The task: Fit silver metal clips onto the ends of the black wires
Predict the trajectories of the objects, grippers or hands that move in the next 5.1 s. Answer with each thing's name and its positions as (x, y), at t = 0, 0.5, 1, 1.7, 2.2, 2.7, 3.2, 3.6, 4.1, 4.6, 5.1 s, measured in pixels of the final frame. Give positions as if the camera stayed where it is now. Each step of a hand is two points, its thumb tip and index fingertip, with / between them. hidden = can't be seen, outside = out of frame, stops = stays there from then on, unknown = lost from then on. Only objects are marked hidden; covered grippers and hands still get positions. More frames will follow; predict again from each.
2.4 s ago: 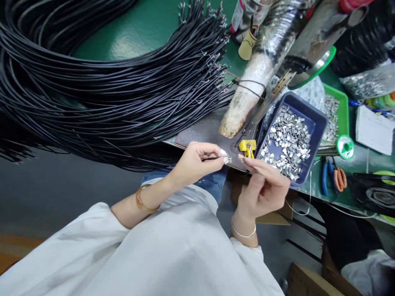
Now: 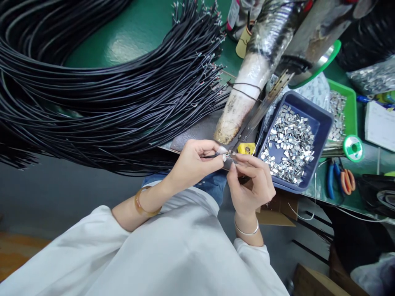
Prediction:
black wire: (210, 156) (210, 157) (211, 158) (210, 159) (210, 156) (208, 160) (210, 155) (210, 170) (195, 193) (163, 171) (201, 170)
yellow plastic clamp: (246, 149) (246, 149) (246, 149) (246, 149) (246, 149) (246, 149) (246, 149) (246, 149) (241, 155) (261, 162) (242, 149)
silver metal clip: (229, 154) (229, 155) (230, 154) (230, 156) (230, 153) (230, 156) (231, 152) (234, 170) (215, 198) (184, 169) (231, 173)
left hand: (228, 160)/(227, 160) (231, 160)/(229, 161) (231, 161)/(227, 161) (227, 161)/(227, 164) (230, 158)/(229, 161) (228, 160)/(227, 165) (226, 156)/(226, 162) (225, 175)/(228, 179) (206, 198)/(206, 201) (178, 175)/(179, 172) (222, 177)/(219, 177)
right hand: (231, 165)/(233, 167) (233, 163)/(234, 164) (232, 163)/(233, 164) (233, 167)/(234, 169) (233, 164)/(235, 168) (233, 164)/(234, 165) (233, 161)/(233, 162) (267, 169)/(266, 167) (237, 159)/(247, 167) (245, 166)/(255, 185) (262, 157)/(269, 159)

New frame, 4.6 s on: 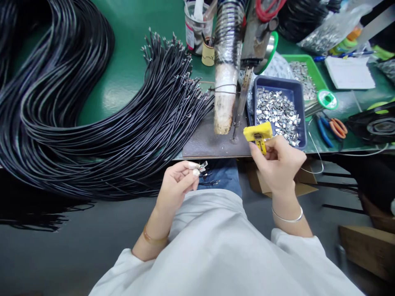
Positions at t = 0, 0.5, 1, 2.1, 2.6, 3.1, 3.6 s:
black wire: (188, 173) (216, 160) (218, 154) (218, 153) (217, 152) (217, 152) (223, 156)
yellow plastic clamp: (259, 135) (240, 134) stops
silver metal clip: (204, 165) (240, 153) (236, 143) (235, 141) (235, 140) (235, 140) (235, 149)
left hand: (201, 170)/(200, 170) (235, 158)/(232, 160) (232, 148)/(231, 153) (231, 148)/(234, 151) (229, 146)/(233, 150) (230, 146)/(232, 151) (232, 153)/(234, 158)
right hand: (248, 145)/(262, 156) (259, 133)/(265, 133) (267, 150)/(276, 137) (241, 147)/(243, 146) (239, 148)/(240, 147) (240, 149)/(241, 149) (237, 151)/(236, 150)

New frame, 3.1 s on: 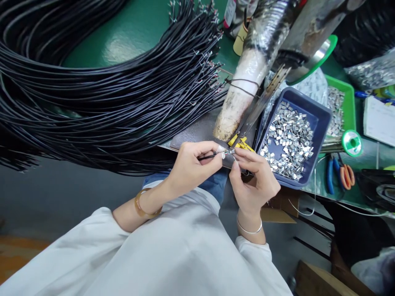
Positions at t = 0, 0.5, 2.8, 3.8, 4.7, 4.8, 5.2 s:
black wire: (207, 157) (211, 163) hidden hidden hidden hidden hidden
black wire: hidden hidden (178, 130) (181, 97) (187, 167) (197, 183) (210, 162)
silver metal clip: (231, 151) (228, 161) hidden hidden hidden hidden hidden
left hand: (223, 156)/(223, 162) (223, 164)/(223, 170) (183, 126)/(187, 126) (191, 98)/(195, 88) (190, 172)/(195, 167) (201, 187)/(207, 188) (230, 169)/(227, 166)
right hand: (233, 163)/(234, 165) (230, 165)/(228, 163) (297, 186)/(291, 192) (288, 150)/(291, 153) (286, 149)/(289, 153) (290, 149)/(292, 153) (247, 164)/(249, 167)

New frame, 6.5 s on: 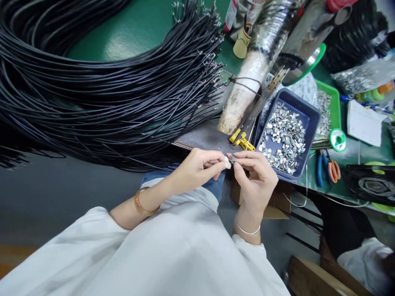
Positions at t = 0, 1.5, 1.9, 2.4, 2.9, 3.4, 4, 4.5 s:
black wire: (213, 163) (215, 147) (213, 146) (214, 148) (215, 147) (215, 148) (215, 153) (211, 156)
silver metal clip: (231, 160) (233, 144) (232, 143) (235, 145) (234, 144) (235, 144) (236, 149) (236, 152)
left hand: (231, 166)/(224, 175) (232, 148)/(229, 151) (231, 146)/(230, 149) (230, 151)/(229, 151) (231, 149)/(227, 151) (231, 150)/(229, 149) (231, 154)/(230, 157) (227, 157)/(227, 166)
right hand: (235, 164)/(233, 162) (234, 154)/(237, 156) (233, 152)/(235, 152) (263, 168)/(270, 161) (236, 153)/(239, 152) (236, 151)/(238, 151) (238, 154)/(240, 153) (243, 162)/(247, 159)

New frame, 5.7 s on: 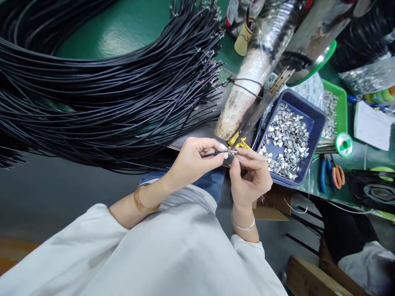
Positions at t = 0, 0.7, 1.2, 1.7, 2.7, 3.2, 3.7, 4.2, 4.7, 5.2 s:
black wire: (210, 154) (212, 174) hidden hidden hidden hidden hidden hidden hidden hidden
black wire: hidden hidden (175, 97) (186, 119) (205, 159) (208, 164) (210, 164) (209, 157) (210, 152) (212, 150)
silver metal clip: (231, 151) (229, 182) hidden hidden hidden hidden hidden hidden hidden hidden
silver metal clip: hidden hidden hidden hidden hidden (240, 160) (234, 162) (229, 158) (230, 154) (232, 149)
left hand: (231, 158)/(228, 159) (227, 177)/(228, 179) (189, 96)/(185, 86) unknown

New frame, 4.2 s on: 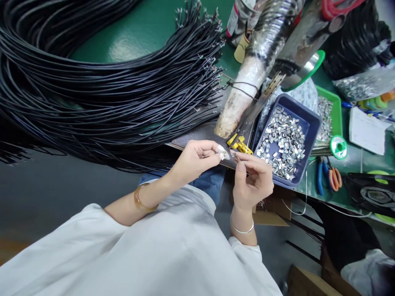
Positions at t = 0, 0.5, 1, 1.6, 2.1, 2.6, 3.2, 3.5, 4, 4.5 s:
silver metal clip: (227, 155) (228, 151) (230, 147) (229, 149) (230, 148) (230, 147) (231, 151) (231, 154) (228, 154) (228, 151)
left hand: (227, 159)/(224, 161) (229, 153)/(227, 156) (229, 151)/(229, 153) (227, 154)/(227, 155) (228, 154)/(227, 154) (228, 153)/(228, 154) (229, 157)/(229, 155) (226, 157)/(225, 161) (221, 160)/(224, 159) (219, 156)/(224, 157)
right hand: (236, 164)/(238, 162) (229, 161)/(230, 162) (231, 156)/(232, 155) (230, 158)/(231, 158) (230, 156)/(231, 156) (230, 155)/(231, 154) (232, 157)/(234, 157) (237, 155)/(238, 156) (231, 156)/(232, 158) (243, 159)/(247, 157)

